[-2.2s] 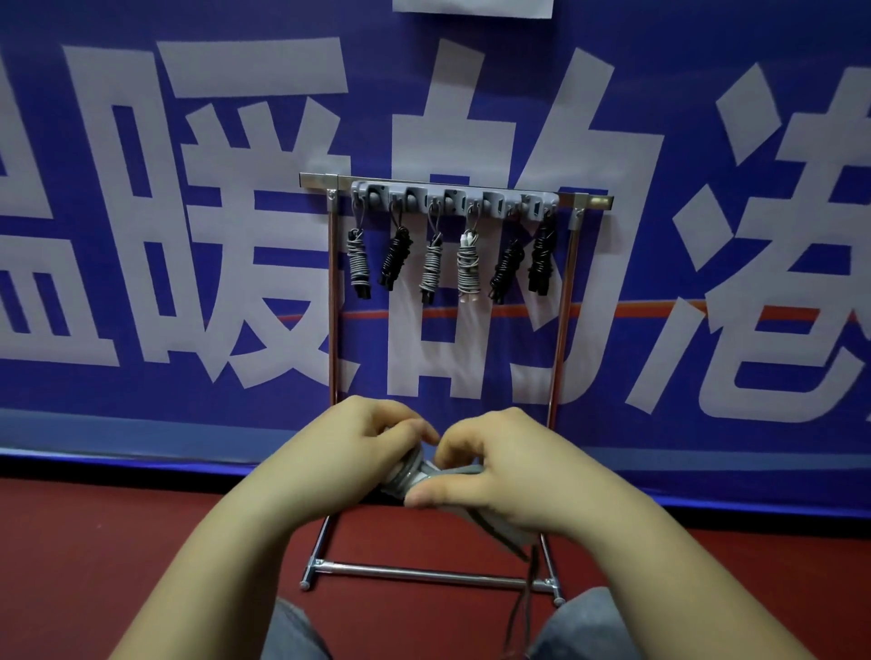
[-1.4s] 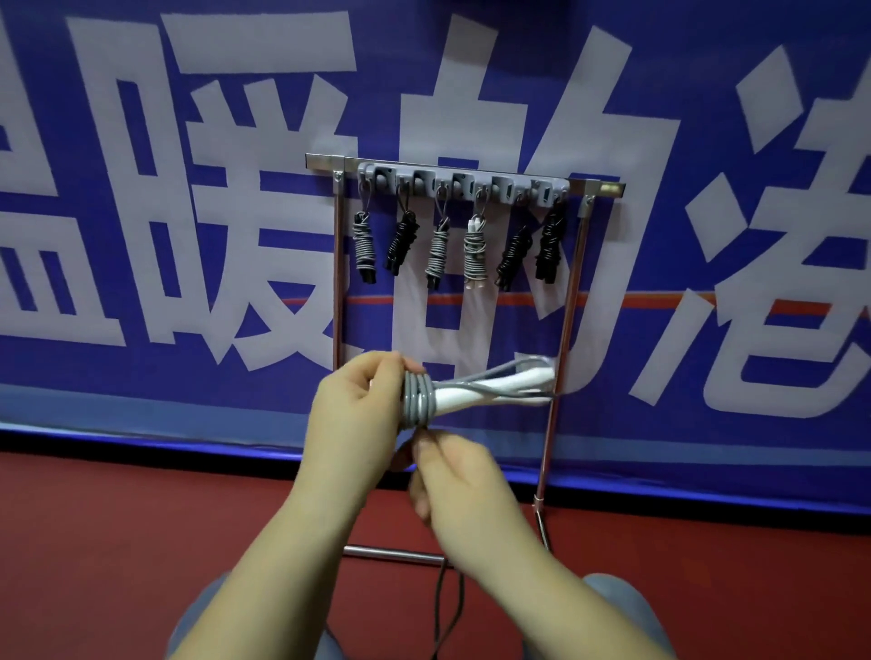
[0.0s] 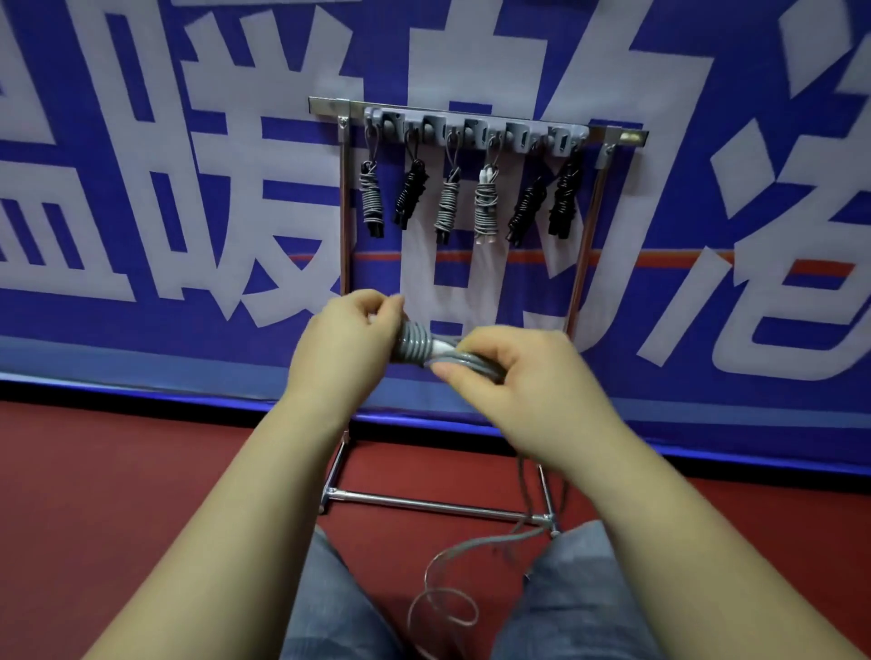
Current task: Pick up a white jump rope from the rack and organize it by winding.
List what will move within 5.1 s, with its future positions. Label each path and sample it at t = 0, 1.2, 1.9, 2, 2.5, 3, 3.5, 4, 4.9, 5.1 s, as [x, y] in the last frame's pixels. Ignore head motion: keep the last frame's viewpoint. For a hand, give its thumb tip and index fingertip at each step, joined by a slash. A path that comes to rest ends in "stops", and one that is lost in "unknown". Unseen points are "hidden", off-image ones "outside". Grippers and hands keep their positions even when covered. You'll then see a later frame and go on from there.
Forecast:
gray jump rope with white handles: [425, 347] [431, 367] [443, 320] [433, 318] [442, 383] [436, 316] [427, 331] [440, 335] [435, 290] [433, 291]
left hand: [397, 295]/[401, 328] [411, 311]/[418, 346] [387, 264]/[412, 298] [387, 258]/[411, 296] [428, 311]/[431, 344] [374, 251]/[399, 293] [387, 262]/[398, 299] [386, 249]/[417, 285] [358, 230]/[394, 262] [357, 239]/[391, 268]
right hand: [431, 362]/[453, 379] [459, 360]/[467, 360] [450, 350]/[436, 395] [444, 363]/[434, 399] [468, 366]/[499, 407] [460, 328]/[454, 388] [467, 338]/[479, 344] [479, 292]/[474, 371] [444, 346]/[446, 371] [439, 349]/[467, 388]

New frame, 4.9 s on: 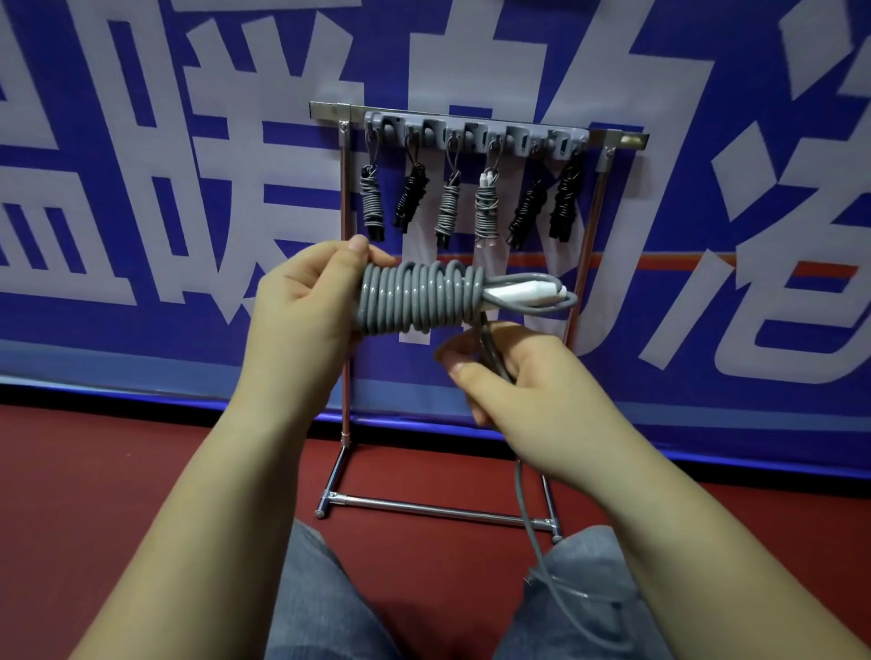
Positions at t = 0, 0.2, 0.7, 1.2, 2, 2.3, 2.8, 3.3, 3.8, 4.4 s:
gray jump rope with white handles: [435, 297] [433, 298] [432, 311] [428, 341] [421, 336] [412, 306] [418, 339] [431, 339] [427, 303] [405, 299]
left hand: [358, 237]/[394, 269] [357, 246]/[391, 275] [364, 269]/[394, 303] [368, 280]/[392, 317] [367, 264]/[390, 308] [342, 258]/[377, 288] [378, 272]/[390, 307] [372, 252]/[396, 292] [348, 234]/[386, 275] [324, 238]/[359, 269]
right hand: [445, 353]/[447, 378] [440, 356]/[469, 395] [446, 356]/[464, 388] [457, 367]/[494, 395] [461, 293]/[487, 374] [464, 337]/[443, 362] [475, 350]/[495, 358] [509, 280]/[524, 393] [515, 303]/[493, 336] [486, 322]/[496, 355]

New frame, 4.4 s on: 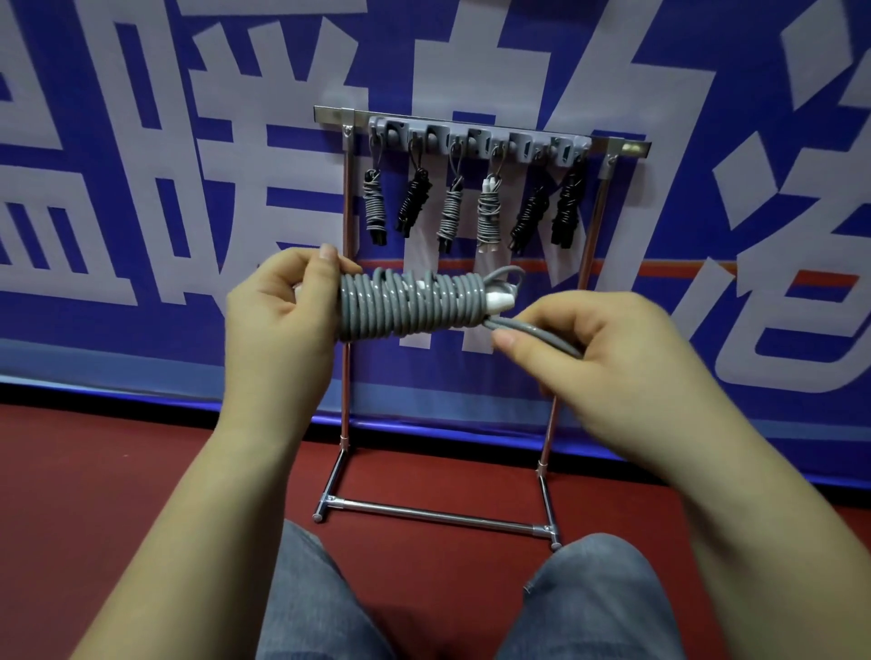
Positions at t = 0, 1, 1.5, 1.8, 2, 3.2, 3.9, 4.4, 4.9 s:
gray jump rope with white handles: [407, 305] [447, 360] [412, 323] [407, 321] [406, 329] [421, 328] [476, 347] [426, 398] [460, 400]
left hand: [327, 243]/[361, 274] [390, 284]/[416, 322] [344, 267]/[372, 303] [339, 272]/[369, 304] [353, 266]/[369, 305] [343, 277]/[374, 300] [453, 347]/[469, 328] [488, 409]/[481, 326] [492, 417]/[488, 340]
right hand: [489, 329]/[497, 362] [536, 268]/[529, 336] [529, 302]/[511, 322] [451, 369]/[474, 404] [483, 344]/[496, 360] [482, 341]/[482, 374] [552, 278]/[512, 307] [461, 341]/[463, 383] [463, 349]/[507, 411]

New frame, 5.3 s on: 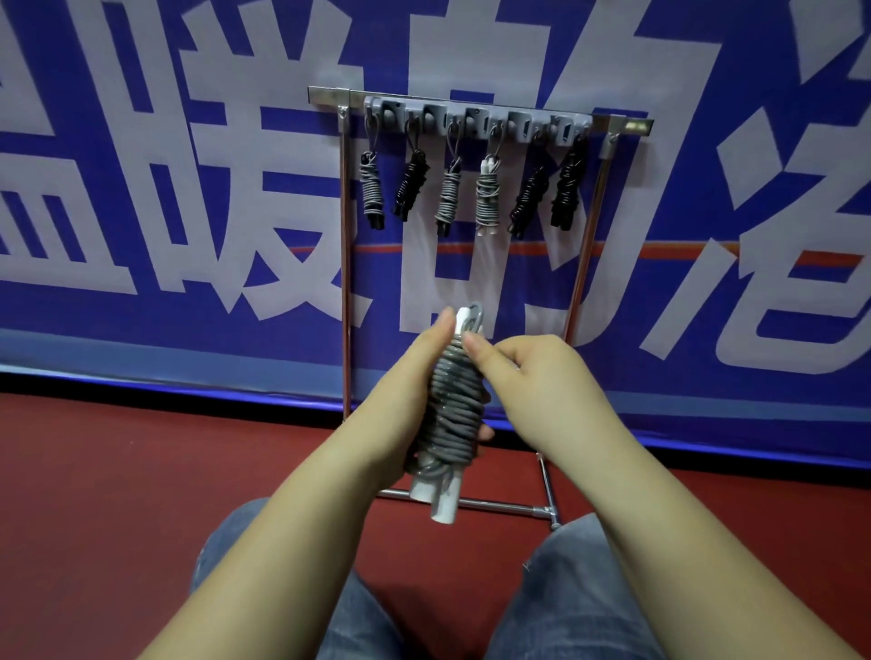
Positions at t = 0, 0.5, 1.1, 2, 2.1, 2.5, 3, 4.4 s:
gray jump rope with white handles: [450, 415] [442, 411] [439, 415] [441, 419] [435, 416] [437, 359] [481, 387] [570, 216]
left hand: [481, 315]/[502, 363] [456, 312]/[480, 329] [450, 320]/[473, 345] [466, 312]/[488, 350] [463, 308]/[478, 344] [481, 337]/[470, 340] [519, 330]/[527, 336] [561, 152]/[564, 161]
right hand: [461, 326]/[510, 389] [490, 319]/[472, 303] [461, 345]/[456, 312] [473, 314]/[459, 301] [474, 322]/[449, 290] [486, 297]/[462, 302] [587, 236]/[556, 254] [571, 145]/[561, 146]

